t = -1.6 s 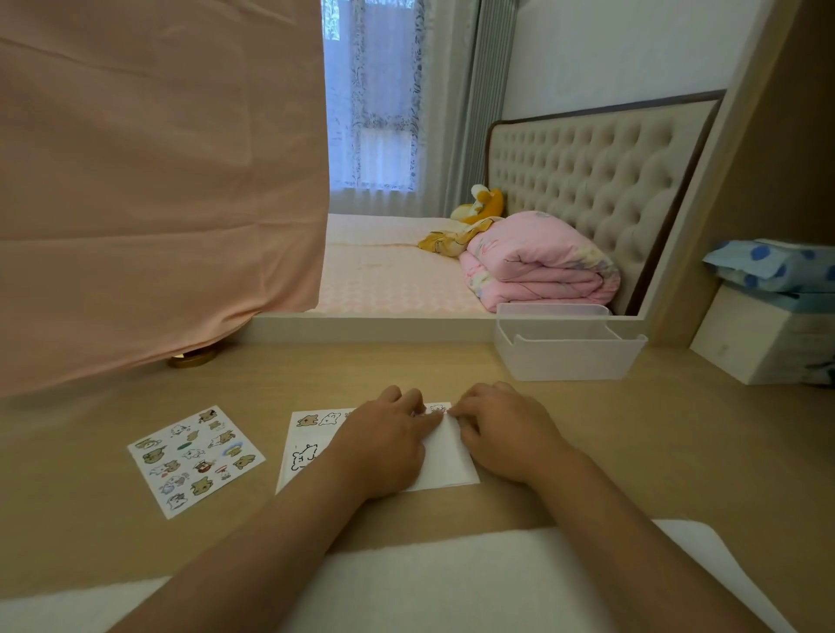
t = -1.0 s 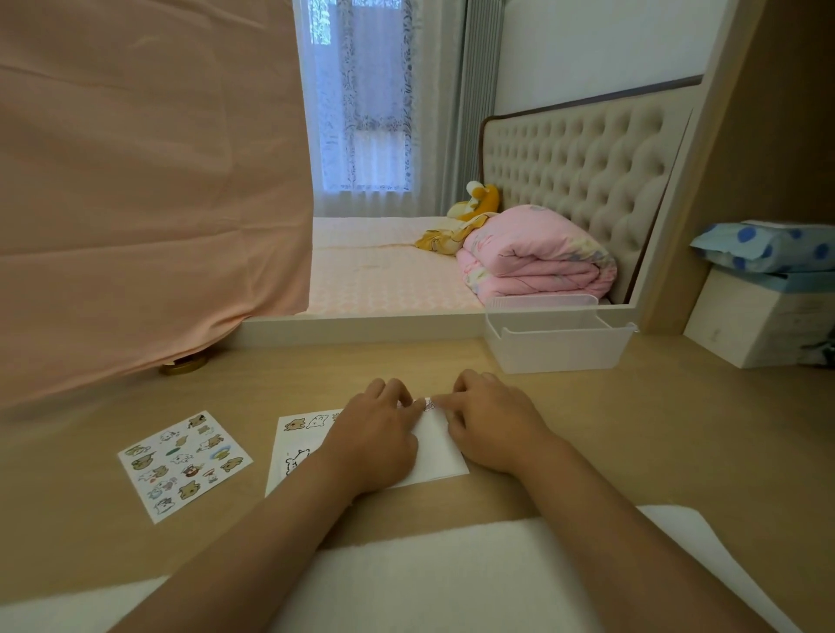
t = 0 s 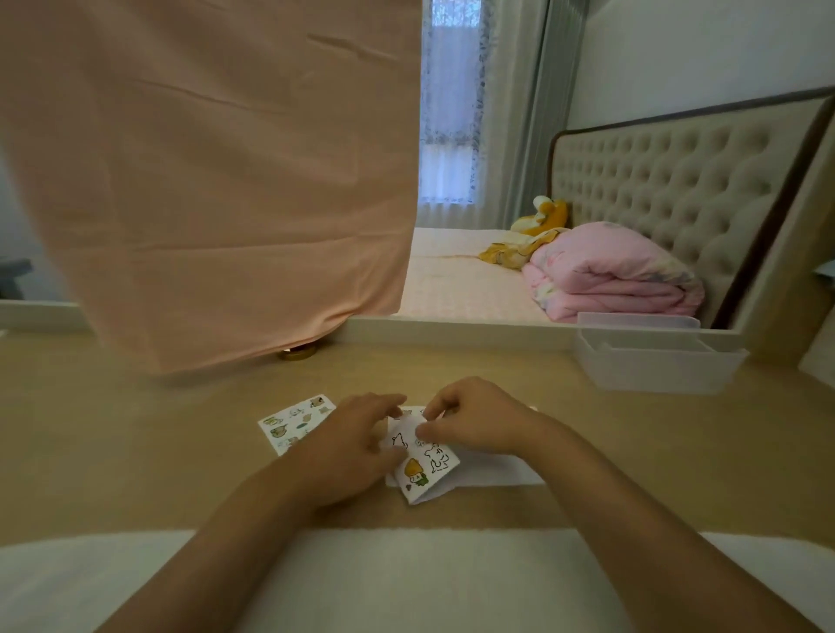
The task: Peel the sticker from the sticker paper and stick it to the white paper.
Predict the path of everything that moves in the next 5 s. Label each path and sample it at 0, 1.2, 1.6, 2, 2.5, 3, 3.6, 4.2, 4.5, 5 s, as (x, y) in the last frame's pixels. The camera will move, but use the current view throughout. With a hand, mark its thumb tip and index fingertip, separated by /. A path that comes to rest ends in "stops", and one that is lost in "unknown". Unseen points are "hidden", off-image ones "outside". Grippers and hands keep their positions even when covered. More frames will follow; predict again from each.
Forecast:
small sticker sheet with carrot picture: (420, 457) (388, 384) (388, 389) (391, 397) (394, 375) (383, 407) (388, 412) (393, 420) (390, 416) (377, 342)
left hand: (407, 440)/(411, 385) (366, 390)/(377, 389) (374, 390)/(388, 389) (375, 398)/(382, 406) (367, 381)/(380, 380) (369, 385)/(383, 386) (369, 383)/(385, 388) (378, 398)/(386, 391) (376, 394)/(384, 389) (353, 367)/(367, 364)
right hand: (414, 429)/(423, 427) (383, 389)/(379, 377) (381, 389)/(382, 380) (387, 388)/(382, 389) (386, 383)/(382, 378) (380, 383)/(372, 376) (384, 381)/(374, 381) (388, 384)/(381, 393) (390, 376)/(379, 384) (375, 380)/(379, 357)

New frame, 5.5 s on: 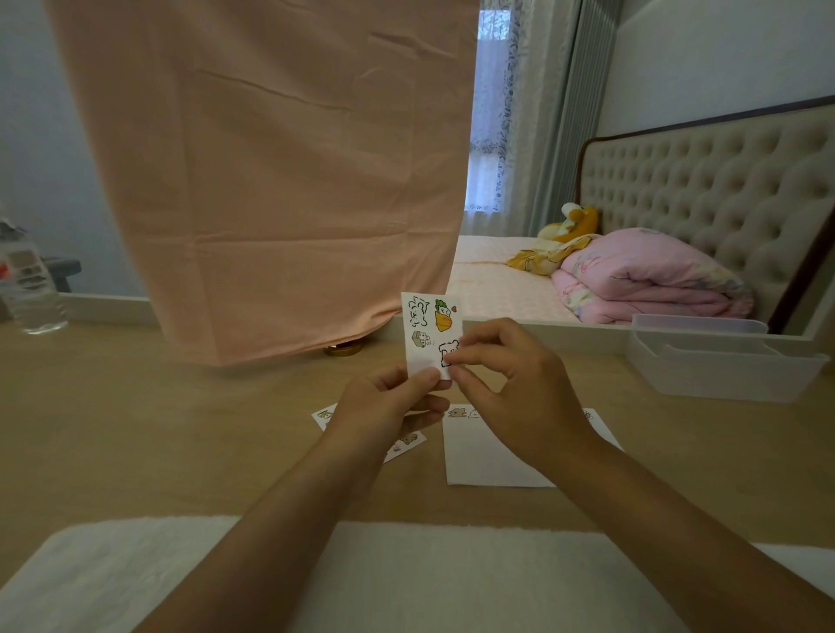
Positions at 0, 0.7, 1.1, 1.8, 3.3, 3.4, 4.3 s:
small sticker sheet with carrot picture: (432, 335) (424, 375) (423, 356) (416, 360) (414, 370) (415, 373) (421, 361)
left hand: (436, 371)/(443, 362) (446, 378)/(443, 396) (437, 363)/(454, 366) (443, 376)/(451, 380) (437, 376)/(439, 407) (440, 376)/(432, 413) (441, 375)/(446, 365)
right hand: (458, 365)/(452, 352) (452, 374)/(443, 378) (449, 373)/(446, 368) (456, 370)/(444, 376) (444, 382)/(431, 379) (447, 385)/(432, 383) (453, 364)/(447, 374)

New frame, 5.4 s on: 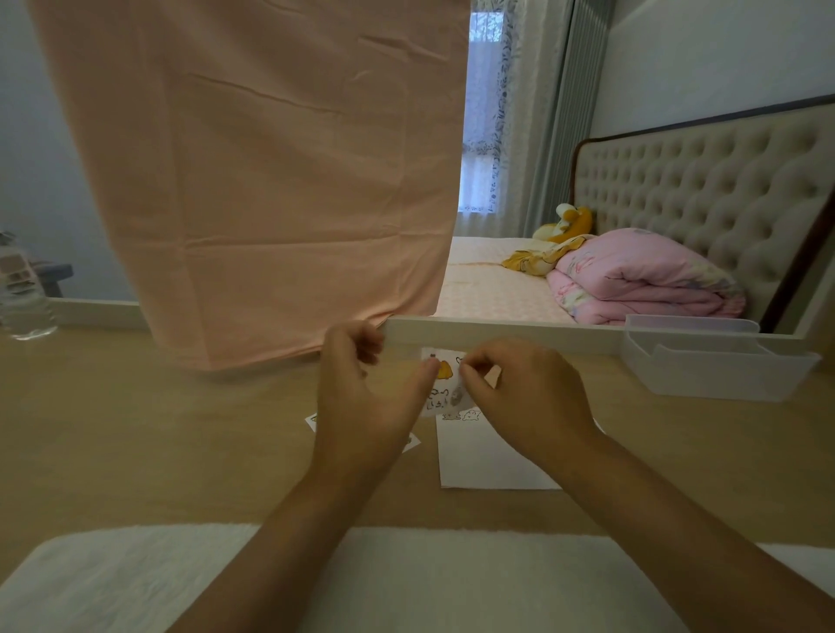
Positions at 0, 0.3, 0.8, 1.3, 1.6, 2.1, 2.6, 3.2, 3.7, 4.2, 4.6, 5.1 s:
small sticker sheet with carrot picture: (444, 381) (439, 392) (445, 405) (445, 407) (449, 405) (457, 402) (433, 420) (430, 442) (434, 435) (448, 390) (456, 397) (419, 402)
white dog sticker with black outline: hidden (441, 375) (441, 375) (441, 375) (433, 378) (447, 375) (453, 388) (454, 422) (431, 387) (442, 386) (445, 391) (453, 396)
left hand: (437, 362)/(390, 338) (443, 384)/(441, 356) (437, 409)/(441, 383) (429, 388)/(439, 377) (430, 393)/(436, 380) (432, 398)/(436, 389) (415, 393)/(437, 376) (426, 405)/(438, 406) (431, 384)/(428, 394) (441, 391)/(429, 382) (426, 381)/(441, 382) (401, 367)/(412, 372)
right hand: (464, 362)/(462, 368) (456, 365)/(463, 370) (457, 373)/(451, 373) (445, 385)/(438, 372) (443, 386)/(443, 378) (462, 362)/(453, 367) (467, 369)/(461, 391) (460, 407)/(462, 427) (441, 379)/(434, 392) (447, 383)/(449, 373) (451, 388)/(446, 377) (454, 386)/(454, 386)

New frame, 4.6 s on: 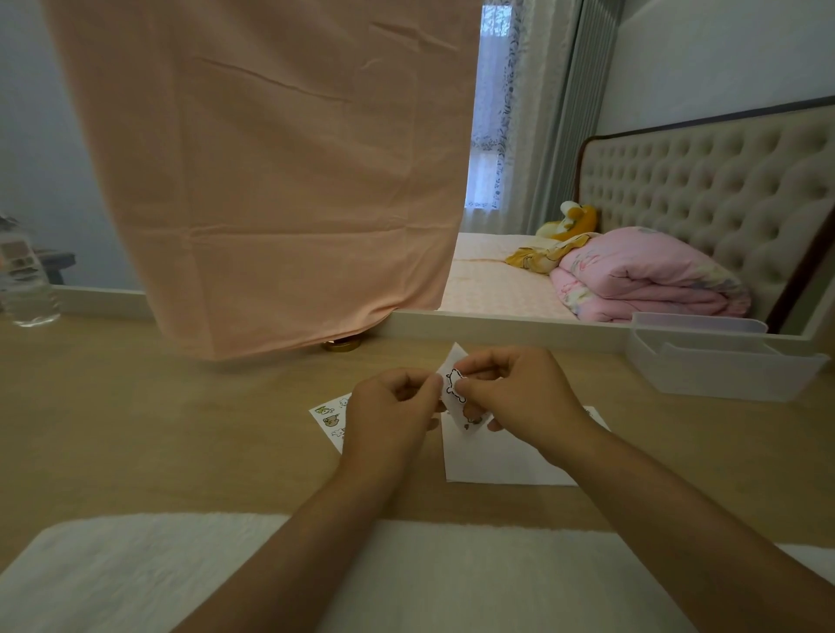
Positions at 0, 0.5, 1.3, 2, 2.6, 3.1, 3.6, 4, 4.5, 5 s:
small sticker sheet with carrot picture: (463, 390) (426, 395) (422, 423) stops
white dog sticker with black outline: (454, 384) (462, 389) (446, 382) (454, 406) (475, 399) (455, 420) stops
left hand: (433, 374)/(448, 375) (408, 360)/(419, 365) (433, 382)/(442, 394) (435, 392)/(444, 402) (447, 409)/(454, 391) (460, 441)/(455, 400) (460, 442)/(449, 389) (461, 443)/(459, 392) (457, 432)/(466, 414) (457, 440)/(466, 426)
right hand: (458, 381)/(453, 371) (461, 380)/(461, 380) (457, 382)/(448, 383) (458, 394)/(454, 398) (480, 400)/(483, 405) (456, 415)/(466, 426) (453, 419)/(465, 423) (473, 415)/(490, 403) (474, 434)/(452, 420) (481, 435)/(467, 417)

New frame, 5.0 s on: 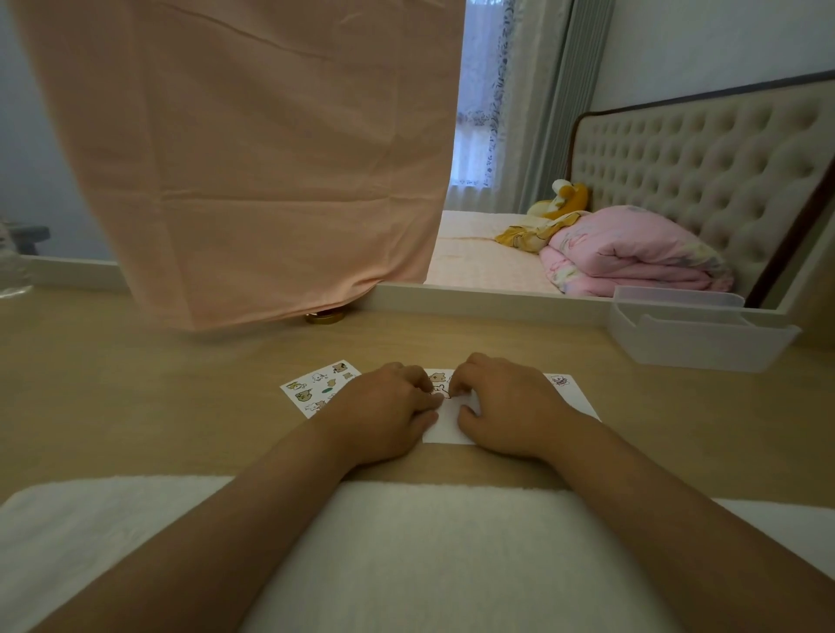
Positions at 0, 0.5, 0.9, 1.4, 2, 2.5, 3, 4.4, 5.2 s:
small sticker sheet with carrot picture: (397, 387) (397, 387) (397, 387) (397, 387) (400, 377) (415, 356) (418, 352) (430, 364) (422, 373)
small round beige cartoon sticker: hidden hidden hidden (403, 371) (403, 371) (403, 371) hidden (435, 350) (441, 354)
left hand: (436, 408)/(446, 395) (437, 404)/(446, 381) (442, 404)/(447, 389) (373, 350)/(408, 328) (429, 403)/(415, 334) (407, 355)/(417, 343) (415, 351)/(427, 350) (423, 350)/(436, 353) (411, 357)/(418, 327)
right hand: (460, 403)/(447, 386) (457, 403)/(437, 385) (455, 401)/(436, 387) (449, 377)/(439, 375) (413, 370)/(416, 389) (437, 345)/(436, 318) (424, 353)/(424, 339) (437, 346)/(430, 350) (449, 348)/(442, 362)

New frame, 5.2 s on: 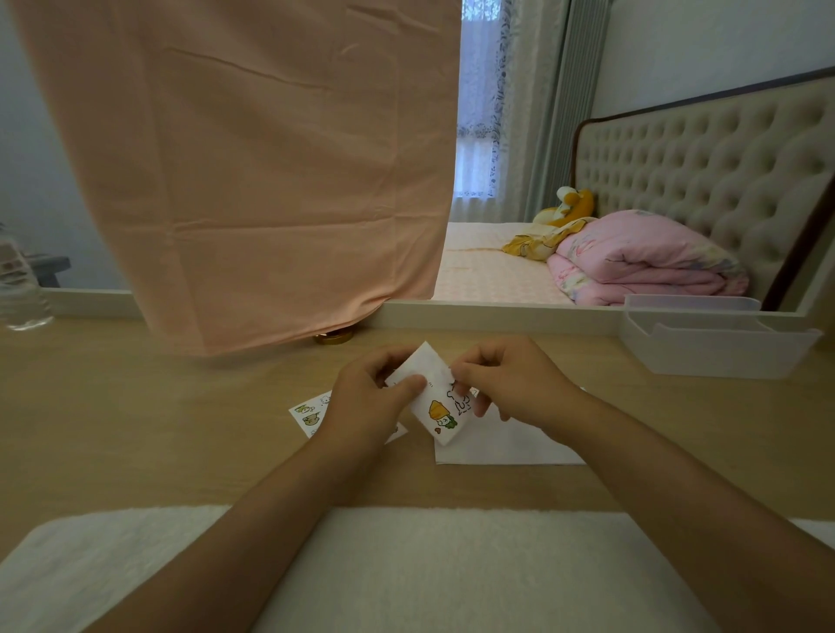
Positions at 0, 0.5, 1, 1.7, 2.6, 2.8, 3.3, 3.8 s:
small sticker sheet with carrot picture: (432, 393) (406, 394) (379, 393) stops
small round beige cartoon sticker: (450, 375) (453, 365) (444, 378) (444, 375) (473, 407) (471, 407) (470, 407) hidden
left hand: (421, 376)/(426, 347) (396, 379)/(386, 331) (439, 378)/(437, 379) (425, 361)/(443, 368) (466, 427)/(459, 393) (467, 425)/(460, 392) (465, 423)/(474, 398) (464, 425)/(472, 404)
right hand: (458, 366)/(452, 380) (460, 365)/(454, 373) (447, 378)/(437, 384) (451, 363)/(451, 371) (471, 394)/(478, 407) (467, 394)/(475, 410) (463, 400)/(478, 392) (489, 416)/(460, 398)

